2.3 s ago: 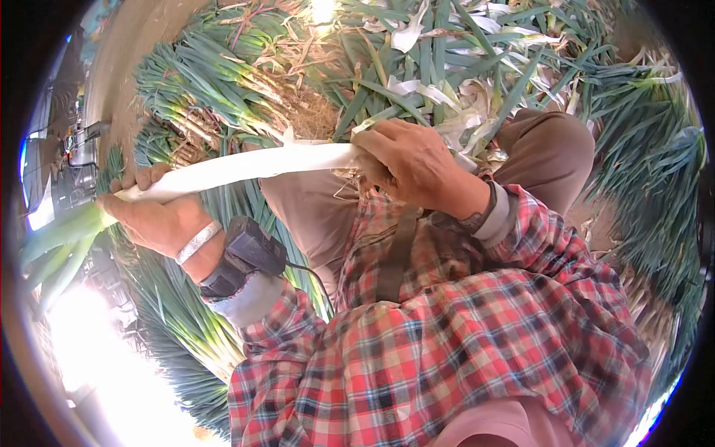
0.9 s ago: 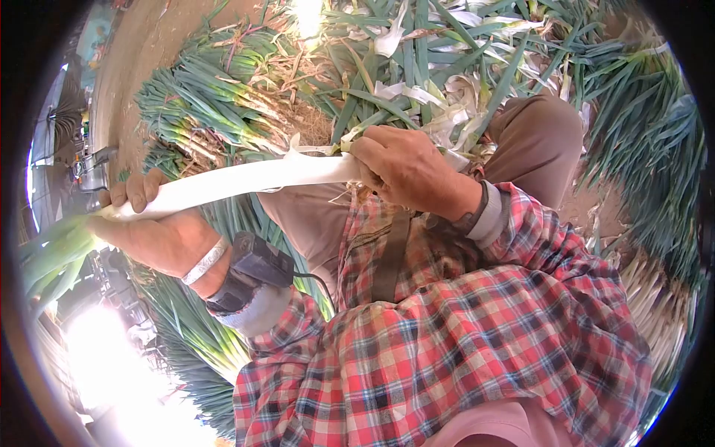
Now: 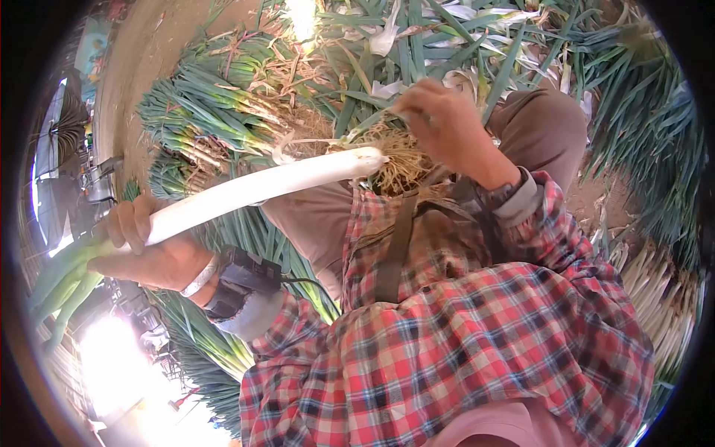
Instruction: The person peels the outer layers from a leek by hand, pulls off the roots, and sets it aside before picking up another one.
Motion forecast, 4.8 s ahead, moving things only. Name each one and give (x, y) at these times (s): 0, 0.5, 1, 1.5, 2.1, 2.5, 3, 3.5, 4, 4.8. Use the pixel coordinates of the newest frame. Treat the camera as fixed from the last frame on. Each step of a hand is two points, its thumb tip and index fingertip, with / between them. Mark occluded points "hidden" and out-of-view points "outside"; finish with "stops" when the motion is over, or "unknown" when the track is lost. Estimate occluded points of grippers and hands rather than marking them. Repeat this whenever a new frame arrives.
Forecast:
leek with thick white stalk: (218, 200) (213, 209) (211, 181) (215, 198) stops
left hand: (91, 270)/(108, 245) (84, 281)/(98, 237) (82, 213)/(103, 192) (103, 221)/(125, 225) (102, 234)/(128, 235) (103, 236)/(130, 236) (102, 238)/(125, 233) (98, 235)/(119, 223) (101, 243)/(129, 248) (108, 241)/(125, 229)
right hand: (414, 110)/(410, 92) (362, 176)/(368, 167) (385, 110)/(378, 121) (491, 73)/(480, 76) (407, 63)/(392, 75) (396, 128)/(387, 99) (368, 159)/(368, 145) (368, 152)/(372, 145) (409, 135)/(422, 126) (384, 148)/(376, 126)

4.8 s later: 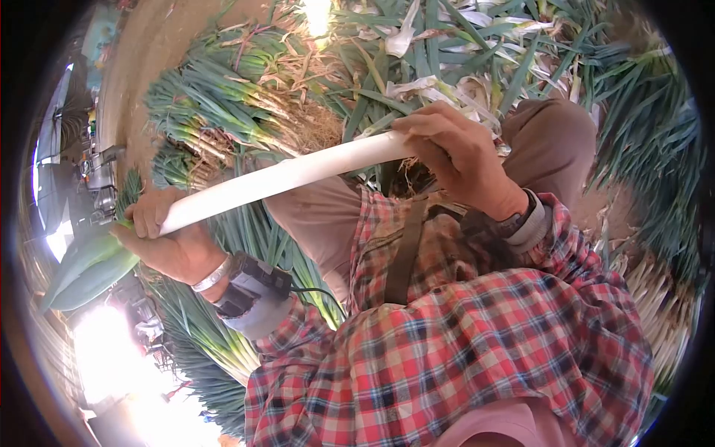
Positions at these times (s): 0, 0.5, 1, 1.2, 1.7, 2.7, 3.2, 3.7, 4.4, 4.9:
leek with thick white stalk: (235, 192) (223, 205) (238, 205) (227, 208) (235, 225) (237, 217) (237, 216) (239, 214) (238, 220) (232, 223)
left hand: (113, 231)/(131, 220) (113, 234)/(128, 229) (115, 238)/(135, 244) (111, 234)/(128, 235) (114, 261)/(134, 264) (99, 283)/(118, 274) (98, 284)/(117, 274) (100, 293)/(118, 281) (101, 294)/(120, 283) (109, 301)/(120, 291)
right hand: (406, 151)/(401, 129) (339, 141)/(337, 118) (452, 84)/(449, 87) (343, 159)/(343, 141) (490, 73)/(489, 68) (402, 156)/(392, 136) (395, 158)/(400, 144) (400, 157)/(392, 142) (394, 165)/(394, 153) (430, 95)/(435, 100)

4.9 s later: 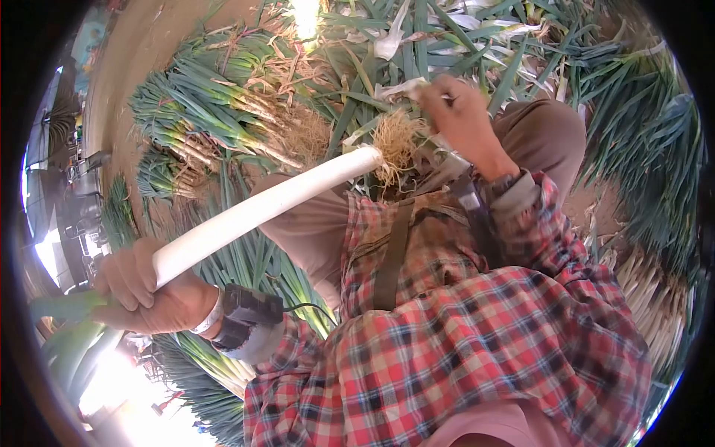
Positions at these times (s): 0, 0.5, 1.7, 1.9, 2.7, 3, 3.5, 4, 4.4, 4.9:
leek with thick white stalk: (221, 229) (159, 215) (137, 337) (172, 371) hidden hidden hidden hidden hidden hidden
leek with dry brown skin: hidden hidden hidden hidden (237, 101) (237, 101) (243, 93) (267, 74) (254, 25) outside
left hand: (96, 314)/(106, 302) (82, 256)/(98, 260) (148, 342)/(137, 332) (187, 372)/(176, 373) (269, 138)/(269, 141) (289, 117)/(281, 130) (282, 140)/(283, 135) (204, 73)/(211, 63) (230, 3)/outside outside
right hand: (422, 96)/(427, 102) (420, 154)/(422, 156) (350, 192)/(348, 181) (335, 207)/(330, 193) (387, 159)/(391, 153) (354, 137)/(353, 130) (261, 110)/(272, 105) (327, 138)/(332, 113) (408, 114)/(414, 85) (460, 123)/(471, 90)

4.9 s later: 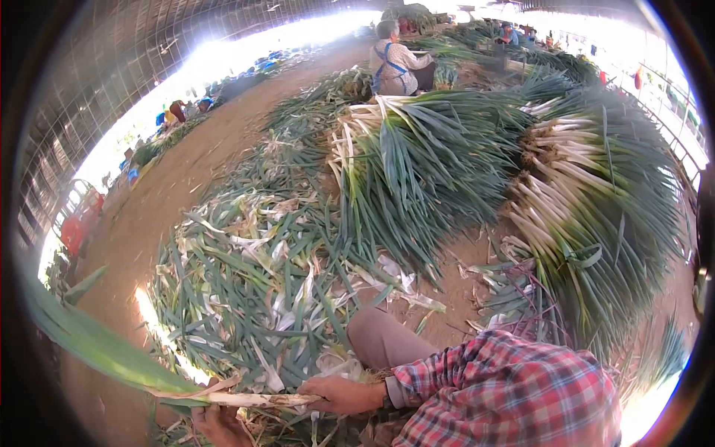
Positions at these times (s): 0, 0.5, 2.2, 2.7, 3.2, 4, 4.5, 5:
leek with dry brown skin: (195, 397) (169, 405) (207, 390) (237, 408) (238, 426) outside (246, 443) (241, 429)
left hand: (209, 403)/(199, 387) (231, 402)/(231, 394) (210, 373)/(222, 356) (192, 412)/(207, 396) (222, 437)/(221, 423) outside/(209, 434) outside/(217, 435) outside/(215, 434)
right hand: (310, 407)/(300, 392) (303, 420)/(285, 407) (259, 398)/(249, 385) (258, 409)/(257, 406) (217, 417)/(218, 407) outside outside (248, 443)/(236, 437)

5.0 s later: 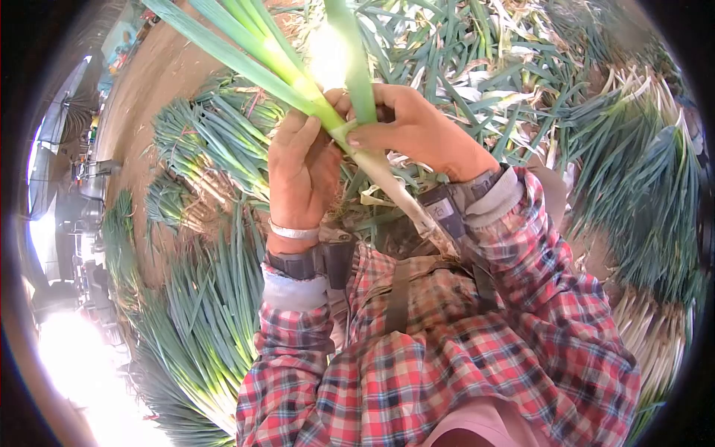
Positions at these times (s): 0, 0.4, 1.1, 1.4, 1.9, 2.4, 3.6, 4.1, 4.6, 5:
leek with dry brown skin: (330, 117) (318, 141) (251, 153) (247, 154) (199, 187) (165, 192) (106, 369) hidden hidden hidden
leek with drooping leaves: hidden hidden hidden hidden hidden hidden hidden (271, 153) (275, 158) (292, 129)
left hand: (307, 111)/(322, 89) (301, 115)/(315, 109) (194, 109)/(200, 115) (190, 98)/(195, 103) (140, 162)/(134, 162) (118, 195)/(112, 192) (117, 361)/(108, 361) (298, 198)/(294, 200) (295, 150)/(305, 149) (378, 97)/(398, 97)
right hand: (354, 138)/(343, 117) (385, 172)/(382, 165) (372, 232)/(369, 181) (360, 227)/(377, 222) (516, 263)/(520, 262) (363, 222)/(335, 174) (385, 188)/(384, 174) (426, 212)/(426, 204) (327, 172)/(326, 160) (423, 231)/(428, 222)

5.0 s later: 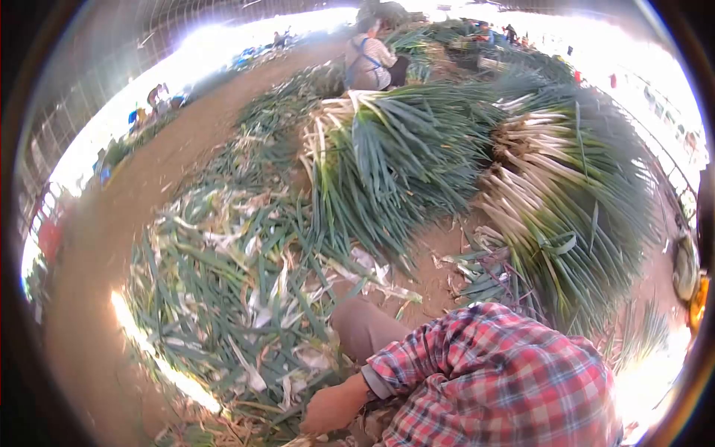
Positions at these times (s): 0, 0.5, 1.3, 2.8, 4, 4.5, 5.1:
leek with drooping leaves: outside (201, 413) (199, 438) (240, 437) outside outside outside
left hand: (223, 410)/(230, 396) (229, 416)/(231, 395) (201, 381)/(212, 366) outside unknown
right hand: (323, 431)/(320, 426) (258, 423)/(248, 407) (276, 427)/(266, 425) outside (274, 385)/(253, 372) outside outside

